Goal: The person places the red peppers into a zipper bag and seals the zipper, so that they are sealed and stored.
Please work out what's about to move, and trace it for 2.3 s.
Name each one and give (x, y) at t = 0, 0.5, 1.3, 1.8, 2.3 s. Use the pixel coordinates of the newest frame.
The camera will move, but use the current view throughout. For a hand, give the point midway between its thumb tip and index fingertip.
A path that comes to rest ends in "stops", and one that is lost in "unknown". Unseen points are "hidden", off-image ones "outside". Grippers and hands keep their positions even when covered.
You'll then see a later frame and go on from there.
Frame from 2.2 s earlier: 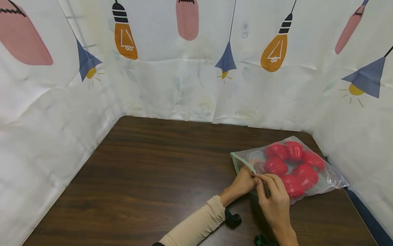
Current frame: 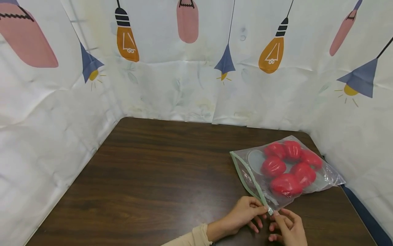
left hand: (265, 215) (265, 215) (259, 204) (249, 187) (238, 167)
right hand: (274, 213) (262, 218) stops

